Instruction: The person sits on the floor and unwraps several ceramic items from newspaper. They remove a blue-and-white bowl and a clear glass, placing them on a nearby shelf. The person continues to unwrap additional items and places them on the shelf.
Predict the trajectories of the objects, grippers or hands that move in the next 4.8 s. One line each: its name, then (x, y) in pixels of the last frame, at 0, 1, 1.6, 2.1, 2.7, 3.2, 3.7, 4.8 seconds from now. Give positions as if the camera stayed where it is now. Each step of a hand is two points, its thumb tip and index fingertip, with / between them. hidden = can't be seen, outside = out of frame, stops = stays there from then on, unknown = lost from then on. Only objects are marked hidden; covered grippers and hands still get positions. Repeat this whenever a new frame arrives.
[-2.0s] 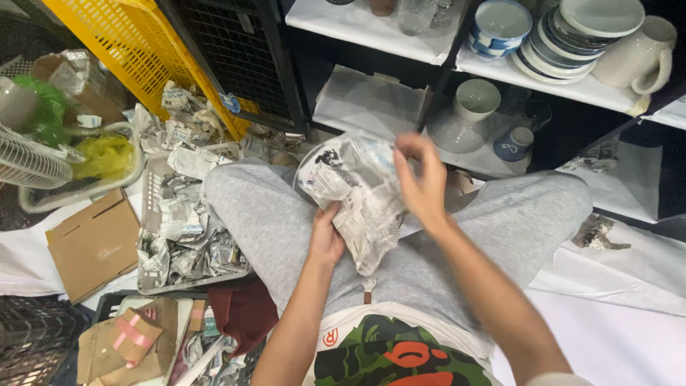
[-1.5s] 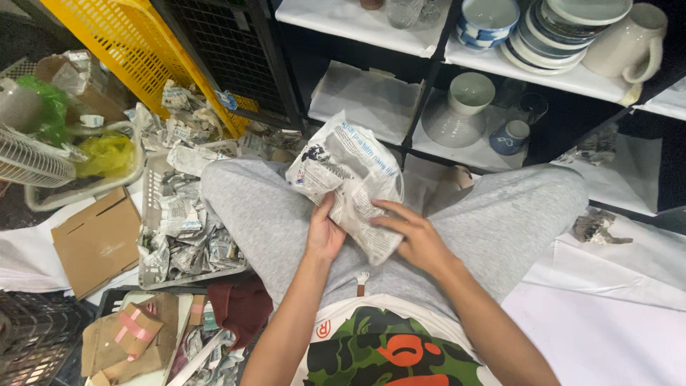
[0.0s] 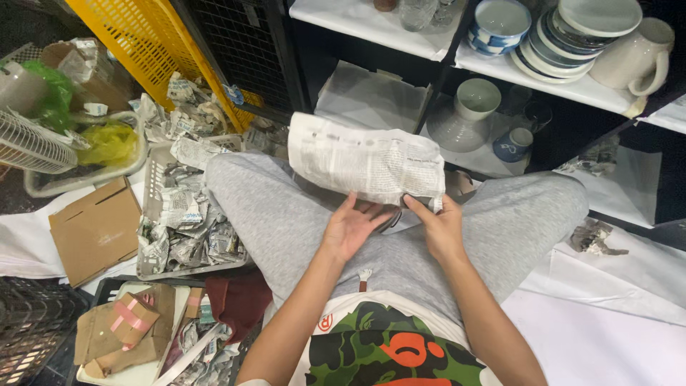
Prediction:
large newspaper sheet: (367, 163) (364, 160) (395, 166) (417, 185) (383, 184) (381, 205) (382, 201) (384, 243)
left hand: (352, 194)/(370, 186) (372, 178)/(380, 161) (344, 179)/(350, 173) (370, 205)/(356, 169) (372, 204)/(366, 165) (365, 189)/(365, 188) (369, 203)/(368, 184) (373, 257)/(389, 250)
right hand: (409, 200)/(412, 187) (405, 179)/(393, 168) (425, 179)/(428, 166) (428, 182)/(434, 164) (399, 202)/(420, 154) (400, 201)/(408, 188) (395, 209)/(393, 187) (400, 222)/(397, 219)

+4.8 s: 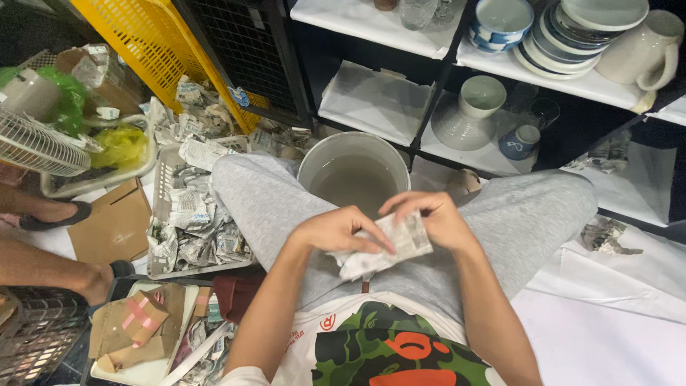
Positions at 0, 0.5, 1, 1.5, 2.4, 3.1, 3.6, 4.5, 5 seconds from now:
large newspaper sheet: (388, 242) (387, 201) (383, 210) (386, 216) (315, 228) (235, 253) (241, 248) hidden hidden
left hand: (377, 256)/(392, 249) (388, 218)/(390, 183) (379, 218)/(375, 206) (378, 212)/(383, 205) (310, 234)/(305, 220) (237, 254)/(238, 246) (245, 245)/(242, 243) (303, 197)/(297, 181) (510, 235)/(519, 196)
right hand: (403, 221)/(401, 218) (393, 223)/(391, 194) (394, 217)/(392, 202) (395, 221)/(392, 204) (325, 232)/(317, 219) (256, 277)/(249, 272) (263, 274)/(255, 272) (339, 217)/(331, 212) (570, 181)/(577, 175)

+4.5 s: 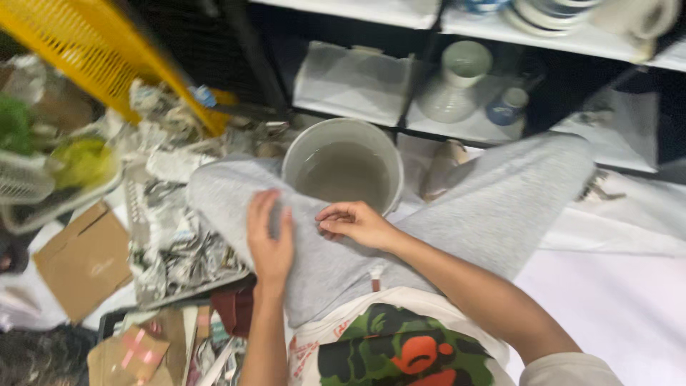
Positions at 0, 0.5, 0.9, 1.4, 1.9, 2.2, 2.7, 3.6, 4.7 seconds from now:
newspaper piece with blue headline: hidden (634, 89) (634, 89) (608, 91) (613, 100) (656, 91) (585, 127) (366, 90) (352, 102)
left hand: (285, 212)/(276, 196) (506, 217)/(510, 174) (545, 224)/(549, 164) (543, 225)/(548, 168) (535, 224)/(540, 169) (535, 226)/(542, 177) (482, 195)/(483, 171) (364, 159)/(370, 148) (343, 171)/(342, 163)
right hand: (327, 225)/(319, 220) (559, 149)/(565, 142) (561, 121)/(572, 119) (580, 104)/(587, 108) (583, 106)/(579, 118) (632, 118)/(615, 119) (527, 176)/(503, 171) (372, 148)/(369, 140) (350, 155)/(349, 147)

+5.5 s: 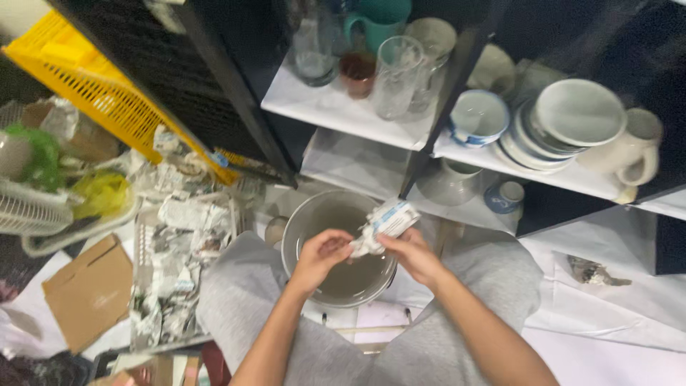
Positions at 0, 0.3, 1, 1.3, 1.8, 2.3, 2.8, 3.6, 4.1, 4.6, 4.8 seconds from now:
newspaper piece with blue headline: (386, 225) (395, 214) (386, 222) (377, 228) (382, 223) (367, 252) (357, 235) (359, 234) (365, 231) (375, 222) (373, 222)
left hand: (350, 248)/(351, 237) (364, 251)/(361, 228) (360, 248)/(353, 236) (354, 239)/(347, 233) (347, 243)/(354, 234) (361, 249)/(368, 232) (359, 241)/(352, 224) (346, 227)/(350, 216) (335, 218)/(351, 216) (335, 223)/(346, 215) (325, 217)/(345, 214)
right hand: (383, 235)/(375, 226) (390, 220)/(383, 216) (378, 236)/(378, 219) (372, 244)/(374, 228) (384, 230)/(374, 226) (367, 260)/(371, 230) (353, 269)/(371, 212) (376, 238)/(383, 221) (395, 236)/(392, 227) (409, 225)/(406, 214) (410, 224)/(407, 213)

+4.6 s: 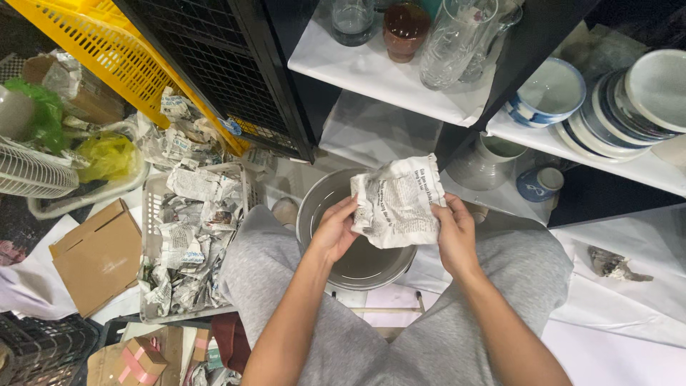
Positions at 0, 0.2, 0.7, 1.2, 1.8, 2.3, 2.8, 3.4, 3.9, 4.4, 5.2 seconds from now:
newspaper piece with blue headline: (398, 202) (395, 202) (385, 210) (398, 213) (404, 221) (415, 243) (352, 215) (361, 217) (365, 216) (350, 213) (385, 215)
small clear stemmed glass: hidden hidden hidden hidden (398, 227) (416, 176) (368, 44) (324, 24) (316, 27) (314, 36) (314, 36)
left hand: (354, 200)/(366, 192) (344, 193)/(365, 190) (354, 195)/(368, 192) (365, 204)/(379, 199) (358, 202)/(374, 201) (383, 221)/(381, 208) (352, 207)/(375, 205) (359, 212)/(382, 210) (352, 206)/(374, 200) (364, 217)/(360, 192) (341, 212)/(334, 192)
right hand: (435, 206)/(431, 194) (435, 205)/(432, 194) (421, 215)/(440, 189) (381, 227)/(388, 211) (382, 233)/(386, 228) (407, 188)/(411, 169) (350, 57)/(375, 47) (317, 45)/(327, 22) (313, 49)/(318, 29) (356, 206)/(358, 174) (434, 234)/(426, 220)

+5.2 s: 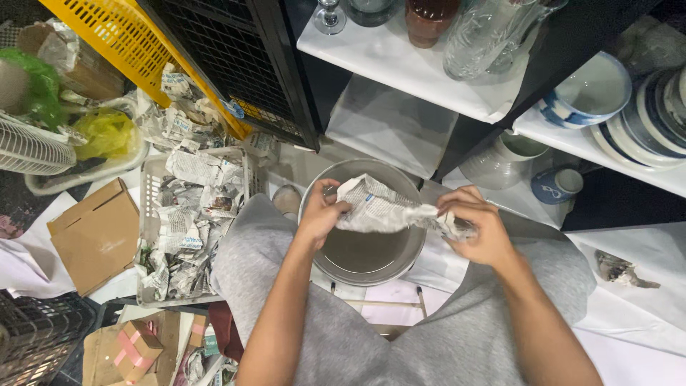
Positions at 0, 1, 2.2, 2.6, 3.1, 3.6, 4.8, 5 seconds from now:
newspaper piece with blue headline: (394, 211) (380, 219) (397, 195) (392, 243) (384, 201) (384, 214) (411, 291) (405, 300)
left hand: (347, 206)/(340, 184) (358, 206)/(365, 185) (377, 218)/(379, 199) (376, 232)/(380, 204) (365, 205)/(367, 197) (368, 220)/(362, 211) (395, 315)/(389, 288) (389, 303)/(389, 285)
right hand: (446, 235)/(439, 220) (402, 222)/(399, 209) (433, 182)/(445, 164) (410, 211)/(410, 184) (397, 225)/(395, 191) (399, 221)/(403, 206) (414, 301)/(411, 283) (413, 307)/(411, 289)

